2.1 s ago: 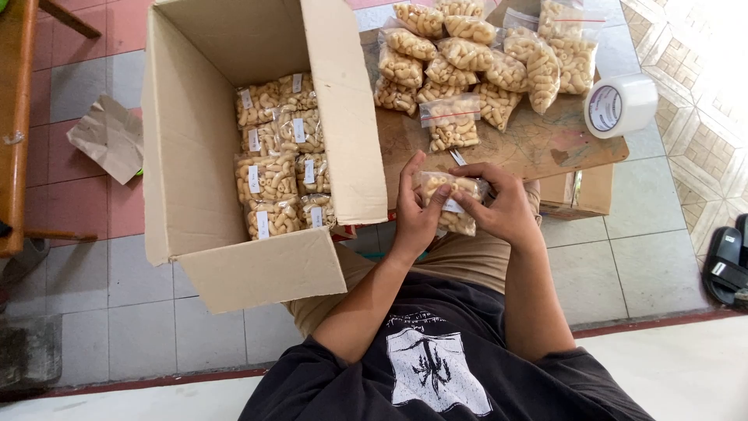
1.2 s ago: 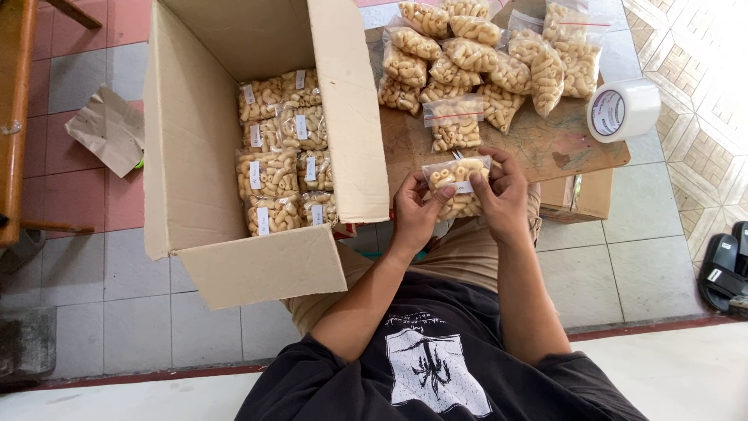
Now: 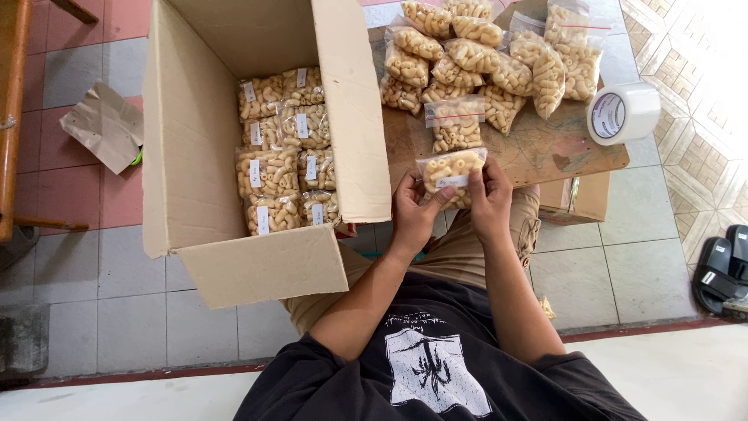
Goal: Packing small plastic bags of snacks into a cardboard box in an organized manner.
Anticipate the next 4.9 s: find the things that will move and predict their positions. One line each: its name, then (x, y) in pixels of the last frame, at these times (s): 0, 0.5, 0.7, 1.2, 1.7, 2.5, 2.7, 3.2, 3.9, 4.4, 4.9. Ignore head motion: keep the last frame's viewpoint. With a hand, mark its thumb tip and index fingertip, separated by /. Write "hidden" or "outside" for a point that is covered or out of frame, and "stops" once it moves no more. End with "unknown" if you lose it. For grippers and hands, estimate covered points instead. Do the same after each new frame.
labeled clear bag of macaroni snacks: (451, 177) (449, 176) (449, 176) (455, 177) (468, 173) (252, 86) (238, 76) (252, 116) (264, 130) stops
left hand: (455, 187)/(438, 172) (449, 179)/(435, 168) (448, 179)/(436, 168) (439, 175)/(437, 165) (473, 198)/(448, 164) (207, 154)/(203, 120) (227, 198)/(223, 145) (231, 188)/(217, 155) (218, 167)/(204, 138) (219, 167)/(204, 134) (223, 169)/(209, 138)
right hand: (478, 166)/(465, 165) (475, 171)/(476, 149) (467, 171)/(474, 157) (474, 169)/(479, 159) (491, 163)/(497, 149) (255, 64)/(268, 47) (225, 60)/(257, 50) (236, 107)/(252, 97) (278, 127)/(250, 106) (272, 123)/(247, 106) (227, 101)/(214, 87)

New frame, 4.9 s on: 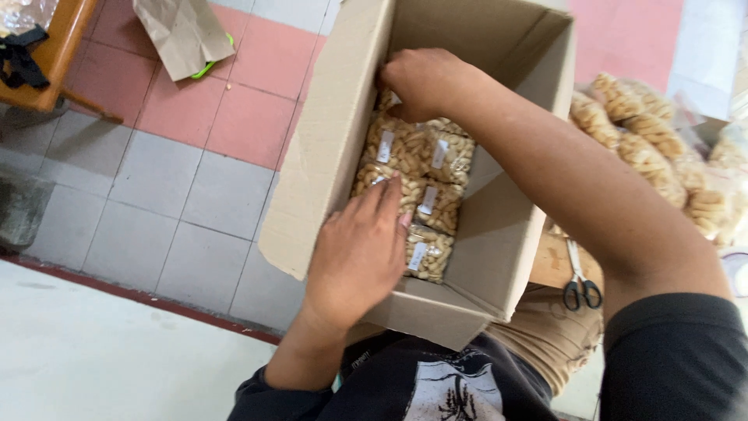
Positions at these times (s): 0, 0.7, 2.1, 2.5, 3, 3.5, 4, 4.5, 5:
labeled clear bag of macaroni snacks: hidden hidden (579, 236) (581, 273) (592, 284) (598, 281) (585, 299) (580, 284) (596, 289)
left hand: (405, 220)/(398, 174) (635, 346)/(632, 287) (635, 281)/(624, 251) (641, 303)/(648, 285) (659, 312)/(657, 313) (650, 324)/(644, 286) (653, 329)/(640, 258) (642, 311)/(613, 265) (654, 335)/(634, 293)
right hand: (395, 116)/(384, 92) (724, 199)/(738, 178) (613, 325)/(638, 308) (680, 318)/(651, 284) (651, 318)/(655, 310) (706, 324)/(745, 322) (662, 323)/(658, 308) (641, 319)/(652, 295) (700, 329)/(685, 301)

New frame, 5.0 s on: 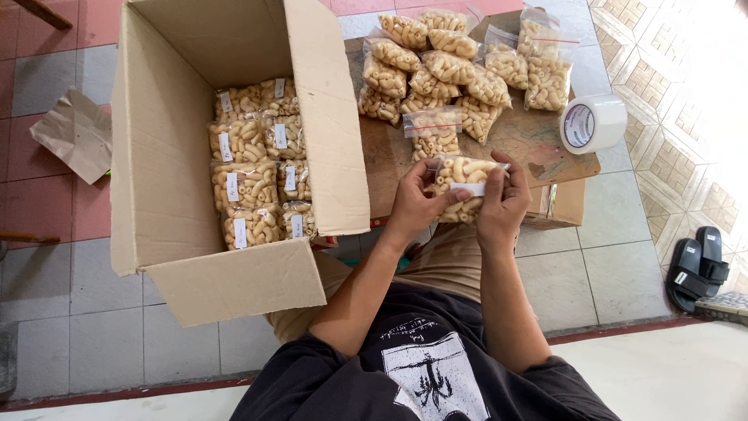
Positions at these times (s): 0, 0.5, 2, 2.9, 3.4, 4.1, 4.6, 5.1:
labeled clear bag of macaroni snacks: (466, 188) (468, 189) (455, 174) (453, 172) (455, 172) (455, 172) (461, 168) (387, 118)
left hand: (470, 194)/(453, 170) (470, 188)/(456, 167) (456, 176)/(439, 159) (454, 171)/(438, 149) (449, 166)/(440, 153) (454, 169)/(442, 151) (436, 169)/(408, 141) (336, 199)/(240, 125)
right hand: (504, 173)/(496, 158) (515, 166)/(493, 183) (469, 175)/(481, 152) (471, 171)/(477, 154) (473, 171)/(480, 153) (474, 170)/(482, 154) (480, 163)/(486, 148) (394, 112)/(410, 70)

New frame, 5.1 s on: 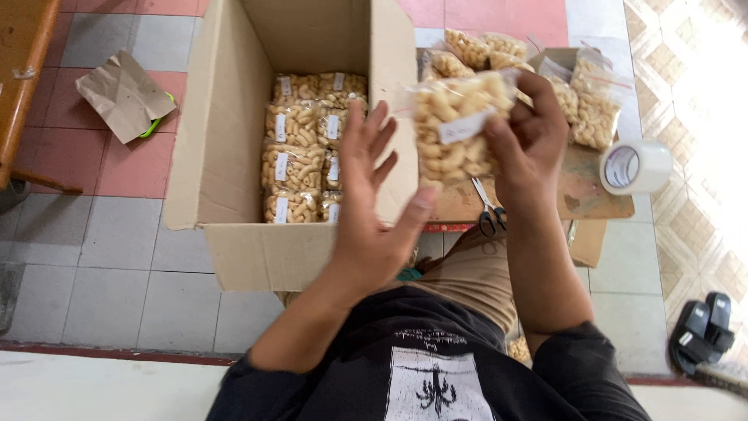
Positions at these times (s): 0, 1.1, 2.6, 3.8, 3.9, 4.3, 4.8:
labeled clear bag of macaroni snacks: (460, 126) (306, 84) (298, 81) stops
labeled clear bag of macaroni snacks: (510, 90) (510, 90) (510, 90) (510, 90) (510, 90) (510, 90) (508, 116)
left hand: (430, 188)/(355, 104) (301, 171)/(276, 135) (298, 162)/(270, 128) (542, 213)/(526, 169) (533, 205)/(512, 160) (523, 188)/(506, 160) (484, 163)/(475, 154)
right hand: (488, 119)/(504, 84) (280, 75)/(284, 57) (280, 93)/(272, 66) (547, 136)/(552, 125) (548, 149)/(554, 141) (524, 118)/(533, 105) (532, 142)/(532, 133)

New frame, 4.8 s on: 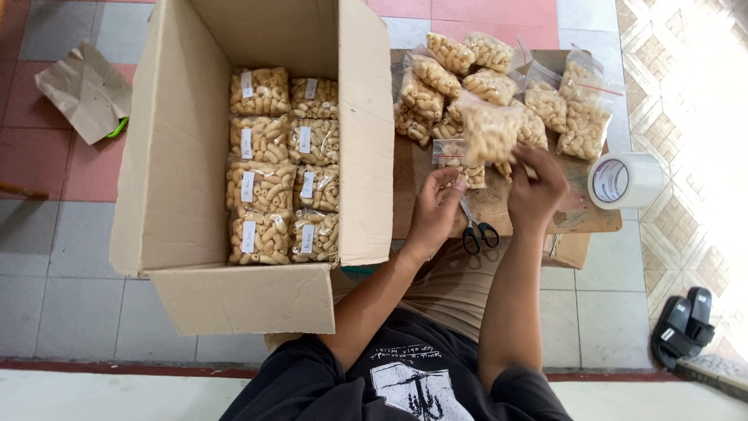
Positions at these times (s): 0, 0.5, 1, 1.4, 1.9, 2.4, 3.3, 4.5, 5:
labeled clear bag of macaroni snacks: (489, 129) (469, 189) (464, 218) (457, 210) (426, 207) (452, 224) (469, 231) (449, 225) (452, 211)
left hand: (463, 182)/(454, 169) (477, 212)/(466, 187) (466, 214)/(465, 209) (451, 214)/(430, 182) (440, 213)/(438, 191) (451, 215)/(451, 216) (464, 222)/(458, 206) (460, 234)/(444, 185) (450, 210)/(438, 180)
right hand: (514, 155)/(514, 147) (530, 185)/(535, 173) (484, 202)/(489, 208) (473, 194)/(481, 195) (478, 204)/(460, 191) (470, 203)/(472, 202) (510, 245)/(502, 222) (480, 222)/(507, 184) (496, 190)/(494, 180)

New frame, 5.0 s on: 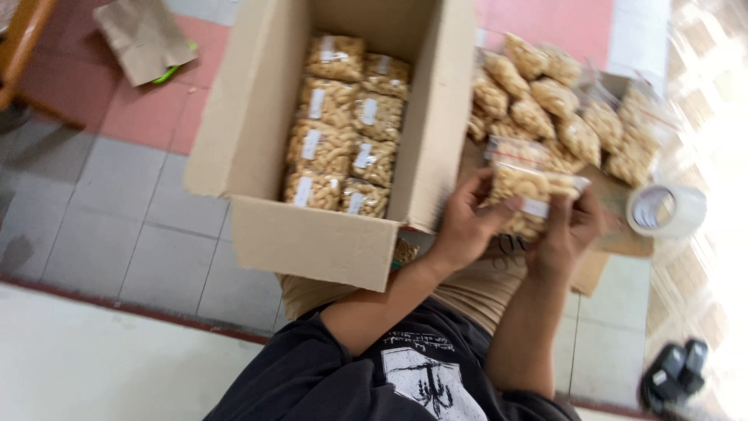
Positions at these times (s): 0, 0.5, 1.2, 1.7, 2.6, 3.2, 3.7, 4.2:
left hand: (523, 201)/(510, 173) (527, 198)/(515, 174) (497, 185)/(497, 171) (514, 195)/(500, 170) (522, 204)/(502, 164) (526, 208)/(516, 175) (521, 200)/(517, 180) (518, 198)/(516, 178)
right hand: (567, 191)/(562, 183) (581, 195)/(562, 194) (542, 194)/(543, 183) (528, 207)/(545, 186) (536, 207)/(557, 178) (545, 210)/(560, 181) (552, 210)/(561, 183) (538, 213)/(560, 184)

